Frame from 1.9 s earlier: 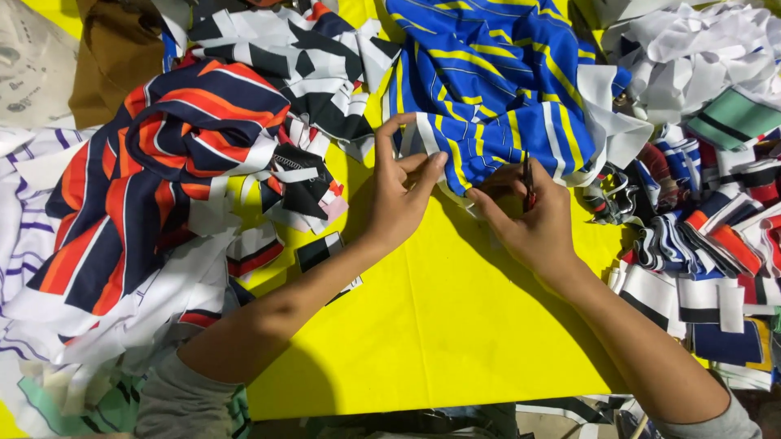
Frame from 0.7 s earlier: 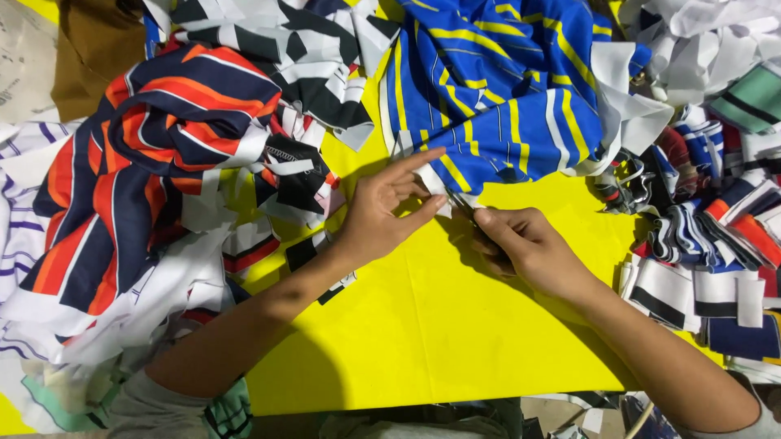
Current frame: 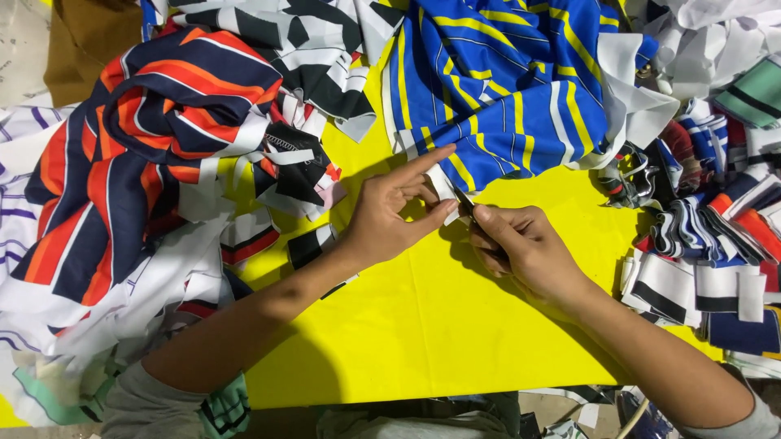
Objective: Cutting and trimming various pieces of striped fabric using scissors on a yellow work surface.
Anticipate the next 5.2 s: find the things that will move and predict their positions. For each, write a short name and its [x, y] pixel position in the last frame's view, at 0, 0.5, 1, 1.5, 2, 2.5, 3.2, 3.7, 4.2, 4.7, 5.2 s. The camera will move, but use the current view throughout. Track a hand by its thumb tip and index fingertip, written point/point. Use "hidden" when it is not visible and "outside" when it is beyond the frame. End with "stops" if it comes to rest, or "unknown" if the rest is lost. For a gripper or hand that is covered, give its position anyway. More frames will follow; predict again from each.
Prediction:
left hand: [454, 209]/[452, 147] [453, 213]/[452, 147] [454, 214]/[452, 145] [455, 214]/[453, 146] [458, 215]/[453, 145] [457, 216]/[453, 145] [458, 217]/[454, 145] [458, 221]/[456, 148] stops

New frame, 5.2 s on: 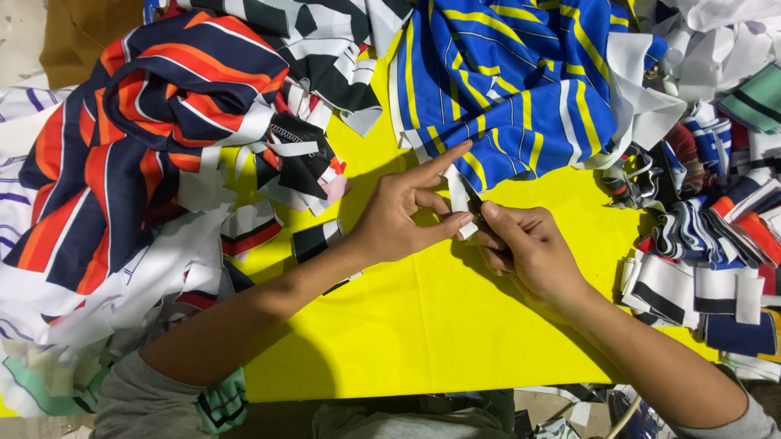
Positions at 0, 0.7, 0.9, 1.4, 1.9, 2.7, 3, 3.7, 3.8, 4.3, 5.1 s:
red-handled thread snips: [478, 211] [500, 227] [512, 218] [523, 195] [518, 192] [480, 228] [481, 227] [482, 223] [481, 220] stops
left hand: [465, 221]/[468, 143] [430, 161]/[442, 127] [442, 183]/[449, 137] [464, 211]/[471, 142] [469, 202]/[472, 174] [450, 186]/[458, 153] [454, 195]/[461, 146] [462, 205]/[475, 155] [460, 206]/[471, 153] [459, 211]/[471, 156] [460, 199]/[471, 156]
right hand: [485, 203]/[486, 251] [513, 210]/[474, 232] [525, 195]/[478, 206] [471, 212]/[481, 202] [478, 202]/[479, 204] [494, 217]/[468, 258] [494, 213]/[471, 254] [497, 212]/[471, 250] [498, 211]/[474, 249] [496, 210]/[479, 249] [499, 205]/[481, 244]

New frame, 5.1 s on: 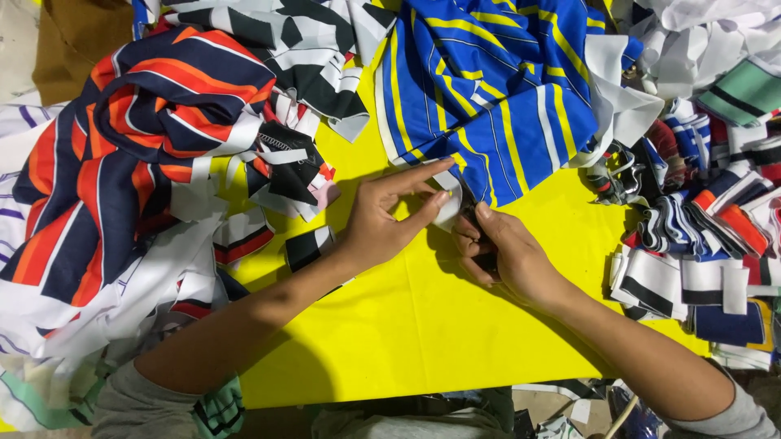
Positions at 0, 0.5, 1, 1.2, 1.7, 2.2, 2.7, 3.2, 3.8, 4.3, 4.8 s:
left hand: [446, 199]/[455, 157] [444, 190]/[447, 165] [447, 193]/[448, 169] [448, 193]/[449, 168] [447, 198]/[436, 158] [449, 203]/[431, 175] [451, 200]/[447, 188] [450, 201]/[444, 188] [450, 201]/[444, 188] stops

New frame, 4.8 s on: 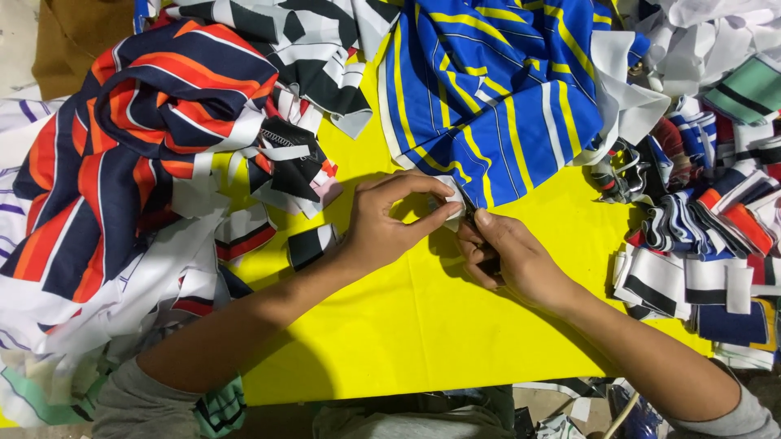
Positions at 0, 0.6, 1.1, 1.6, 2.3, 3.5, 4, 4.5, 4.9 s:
red-handled thread snips: [471, 212] [470, 213] [471, 211] [520, 191] [573, 167] [515, 211] [522, 206] [535, 195] [481, 231]
left hand: [455, 208]/[451, 191] [458, 213]/[455, 192] [446, 191]/[442, 177] [432, 186]/[423, 178] [439, 190]/[449, 184] [455, 201]/[456, 168] [443, 189]/[451, 166] [445, 194]/[444, 146] [433, 183]/[432, 143]
right hand: [481, 206]/[470, 251] [482, 205]/[468, 256] [485, 202]/[473, 249] [534, 184]/[483, 197] [545, 175]/[555, 173] [463, 232]/[497, 240] [465, 225]/[509, 240] [500, 189]/[497, 213] [485, 213]/[469, 251]

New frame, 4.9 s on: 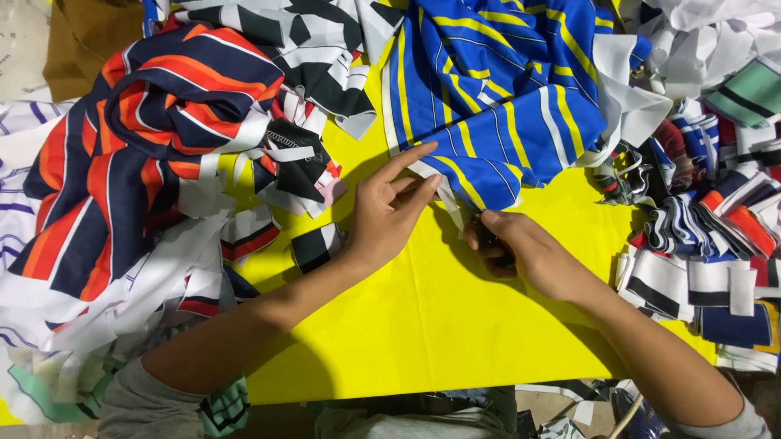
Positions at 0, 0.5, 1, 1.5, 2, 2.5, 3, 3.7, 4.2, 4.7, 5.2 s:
left hand: [437, 185]/[436, 146] [444, 193]/[434, 142] [447, 197]/[432, 138] [460, 211]/[448, 150] [462, 215]/[453, 160] [459, 212]/[449, 163] [459, 215]/[448, 162] [461, 218]/[448, 164] [461, 220]/[446, 165] [460, 220]/[442, 166] [453, 211]/[440, 168]
right hand: [489, 215]/[473, 253] [478, 216]/[473, 255] [488, 206]/[478, 250] [487, 209]/[479, 254] [491, 207]/[483, 266] [489, 206]/[480, 267] [488, 206]/[477, 265] [487, 205]/[474, 266] [486, 209]/[477, 272] stops

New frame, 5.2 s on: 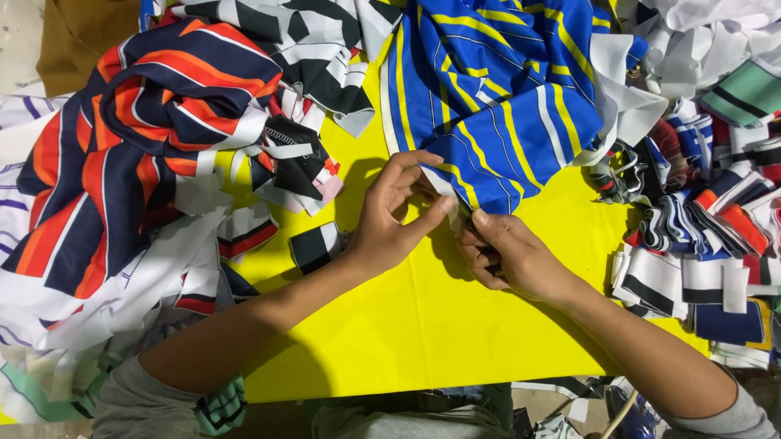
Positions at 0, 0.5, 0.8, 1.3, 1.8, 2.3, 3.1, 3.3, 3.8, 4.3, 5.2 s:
red-handled thread snips: [473, 222] [473, 216] [471, 213] [470, 213] [470, 213] [469, 213] [471, 213] [471, 213] [472, 215] [512, 207] [548, 193]
left hand: [452, 208]/[439, 165] [451, 200]/[439, 162] [455, 216]/[446, 156] [459, 221]/[451, 155] [461, 222]/[451, 150] [460, 226]/[452, 153] [463, 227]/[454, 153] [463, 230]/[457, 155] [464, 230]/[456, 154] [440, 187]/[442, 155] [453, 202]/[450, 182]
right hand: [480, 204]/[478, 267] [485, 203]/[479, 271] [484, 203]/[476, 274] [477, 205]/[470, 273] [479, 206]/[471, 270] [477, 206]/[468, 266] [477, 205]/[466, 266] [479, 205]/[469, 268] [478, 205]/[469, 267] [525, 196]/[495, 232] [473, 196]/[509, 218]

